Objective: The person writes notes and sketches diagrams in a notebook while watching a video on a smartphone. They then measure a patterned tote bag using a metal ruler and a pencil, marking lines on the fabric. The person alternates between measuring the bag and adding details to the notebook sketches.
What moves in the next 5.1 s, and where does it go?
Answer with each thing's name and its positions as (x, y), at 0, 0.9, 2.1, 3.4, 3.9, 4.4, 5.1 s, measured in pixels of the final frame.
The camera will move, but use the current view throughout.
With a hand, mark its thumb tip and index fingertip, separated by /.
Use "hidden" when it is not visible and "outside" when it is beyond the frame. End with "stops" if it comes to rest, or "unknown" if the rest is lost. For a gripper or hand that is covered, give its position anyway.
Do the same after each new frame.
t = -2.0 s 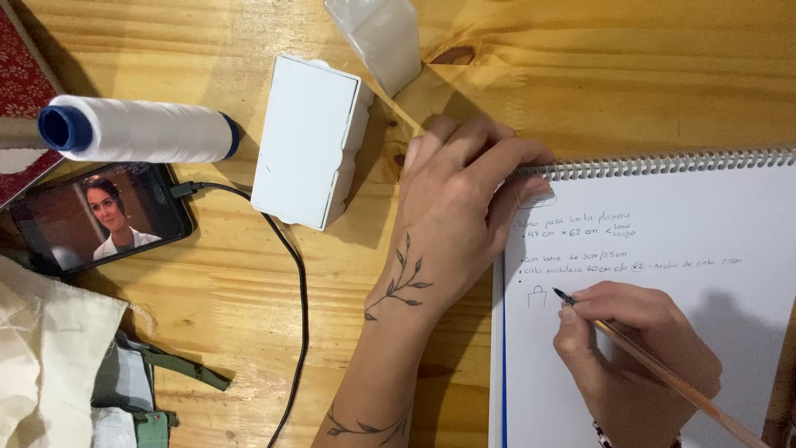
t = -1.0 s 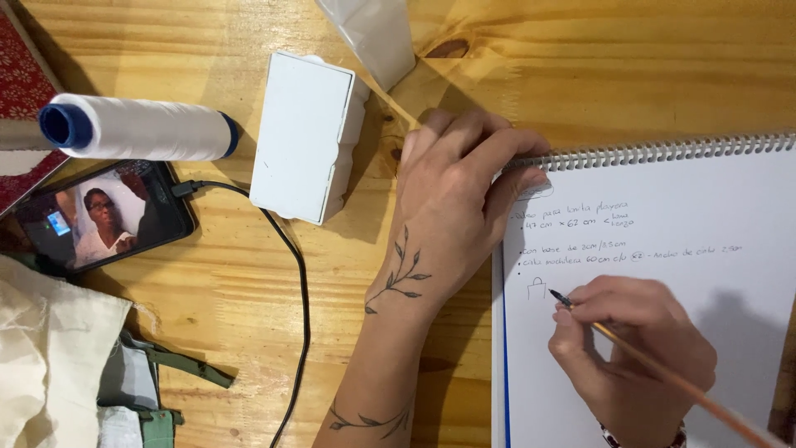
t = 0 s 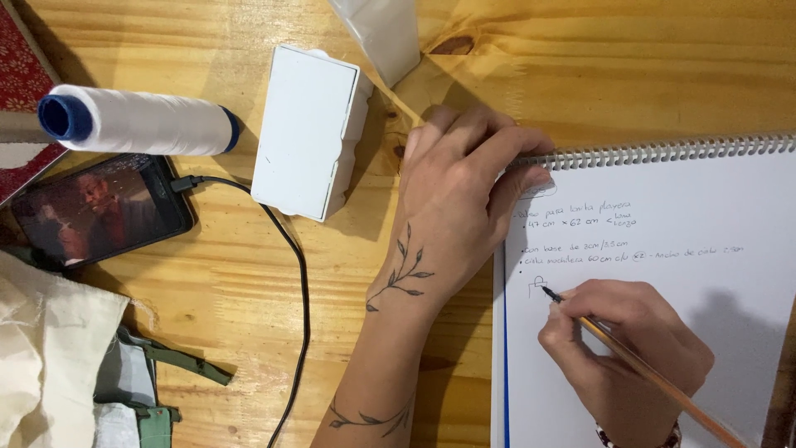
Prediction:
orange pen: (647, 370) (662, 364) (671, 367) (652, 367) (699, 355) (773, 371) outside
left hand: (549, 167)/(545, 149) (549, 167)/(544, 149) (553, 165)/(547, 147) (550, 169)/(543, 155) (553, 165)/(547, 153) (554, 171)/(548, 155) outside
right hand: (564, 301)/(565, 306) (563, 295)/(574, 295) (570, 299)/(577, 300) (555, 292)/(555, 294) (597, 299)/(621, 312) (658, 300)/(686, 317) outside

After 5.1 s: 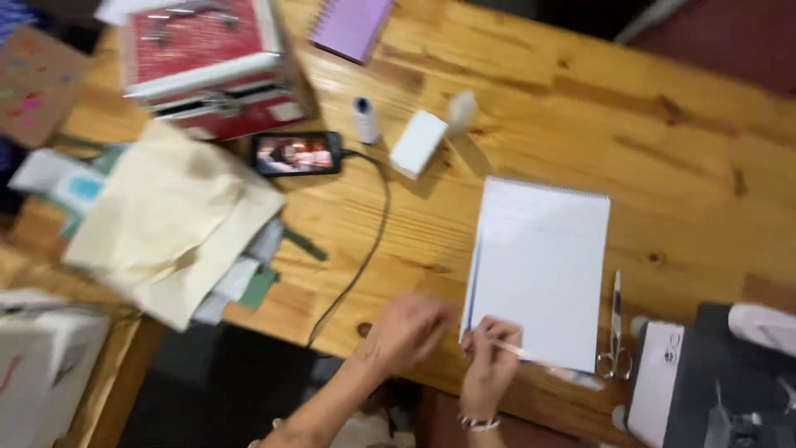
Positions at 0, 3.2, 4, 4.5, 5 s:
orange pen: (532, 358) hidden hidden hidden outside
left hand: (446, 323)/(448, 319) outside outside outside outside

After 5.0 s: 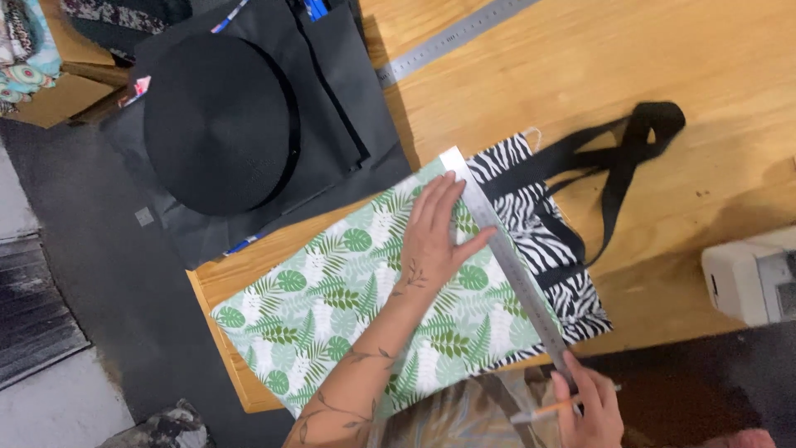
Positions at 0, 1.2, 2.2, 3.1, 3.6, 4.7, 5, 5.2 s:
orange pen: (556, 406) (549, 363) (617, 379) (571, 443) (585, 441) (568, 392) stops
shorter metal ruler: (520, 284) (592, 266) (580, 260) (534, 314) (546, 318) (556, 326) stops
green leaf-print tote bag: (373, 301) (403, 300) (387, 305) (387, 299) stops
left hand: (496, 233)/(462, 183) (458, 164)/(456, 164) (500, 260)/(470, 186) (482, 247)/(461, 183) (492, 242)/(467, 184) stops
right hand: (555, 376)/(568, 358) (555, 341)/(557, 335) (611, 359)/(638, 334) (577, 427)/(586, 394) (598, 423)/(608, 396) (565, 370)/(586, 351) (566, 371)/(577, 350) (567, 371)/(575, 349)

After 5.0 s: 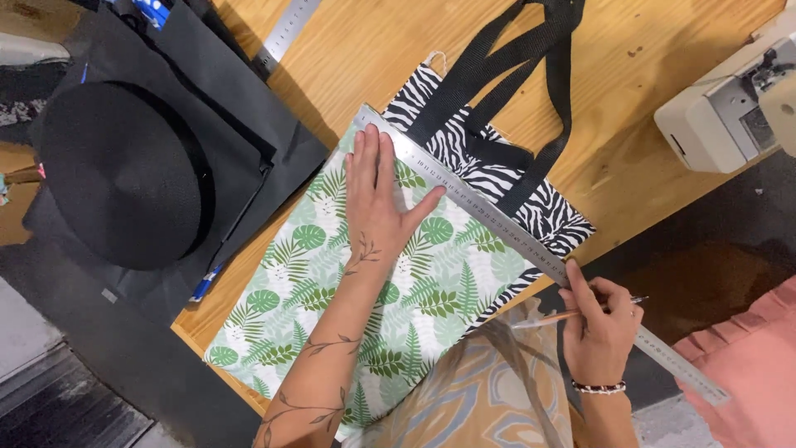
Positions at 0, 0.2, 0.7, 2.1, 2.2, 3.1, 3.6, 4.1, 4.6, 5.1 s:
orange pen: (575, 314) (574, 313) (560, 304) (520, 278) (513, 278) (512, 277) (510, 277) (502, 282) stops
shorter metal ruler: (539, 255) (539, 256) (536, 252) (539, 253) (537, 252) (539, 253) (537, 251) (523, 249) (506, 234) (499, 214)
right hand: (571, 291)/(572, 265) (573, 290)/(571, 266) (544, 282)/(548, 259) (490, 267)/(509, 233) (487, 264)/(504, 230) (486, 266)/(501, 230) (485, 265)/(500, 230) (483, 267)/(493, 232) (483, 260)/(502, 231) (493, 259)/(511, 234)

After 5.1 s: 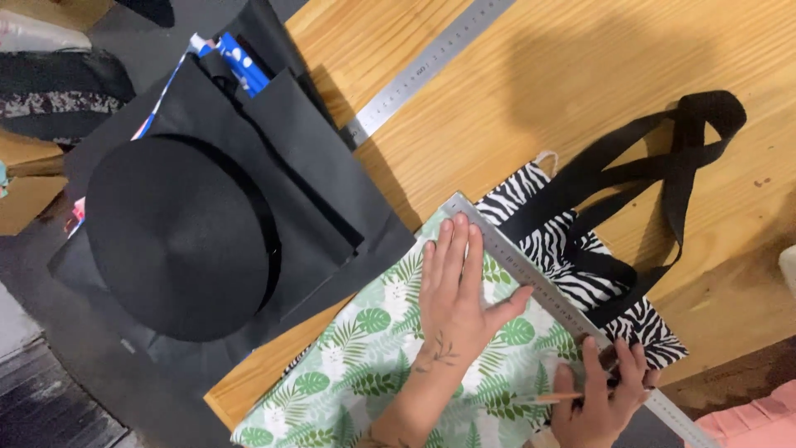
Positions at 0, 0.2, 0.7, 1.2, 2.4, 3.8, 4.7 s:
orange pen: (570, 396) (573, 394) (576, 393) (575, 394) (488, 322) (543, 399) (650, 447)
shorter metal ruler: (595, 335) (599, 320) (670, 345) (683, 345) outside outside outside
left hand: (533, 286)/(475, 230) (536, 284)/(478, 228) (536, 282)/(481, 229) (534, 280)/(481, 229) (509, 279)/(480, 227) (532, 285)/(491, 235) (554, 308)/(501, 246)
right hand: (567, 366)/(588, 342) (568, 366)/(590, 343) (567, 366)/(587, 341) (569, 367)/(588, 341) (515, 306)/(503, 259) (535, 377)/(572, 321) (660, 417)/(678, 393)

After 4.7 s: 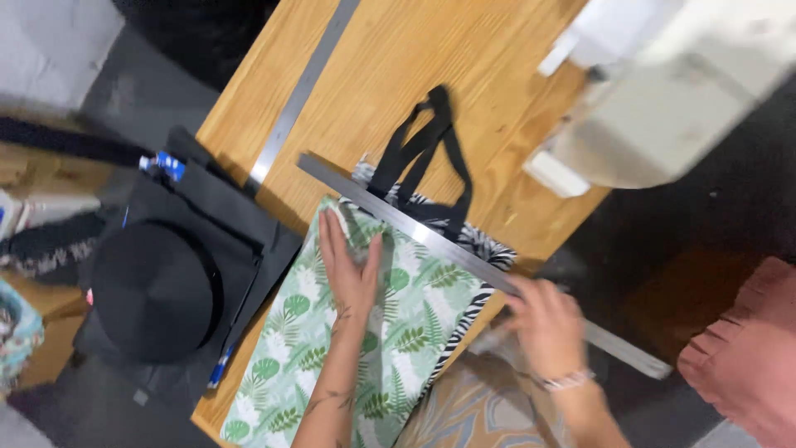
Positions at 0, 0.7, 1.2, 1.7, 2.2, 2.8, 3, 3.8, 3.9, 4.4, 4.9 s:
orange pen: (507, 329) outside outside outside outside outside outside outside outside stops
shorter metal ruler: (479, 265) (780, 212) hidden hidden hidden hidden hidden hidden hidden hidden hidden
left hand: (375, 239)/(329, 211) outside outside outside outside outside outside outside outside outside outside
right hand: (510, 305)/(509, 281) outside/(789, 276) outside outside outside outside outside outside outside outside outside

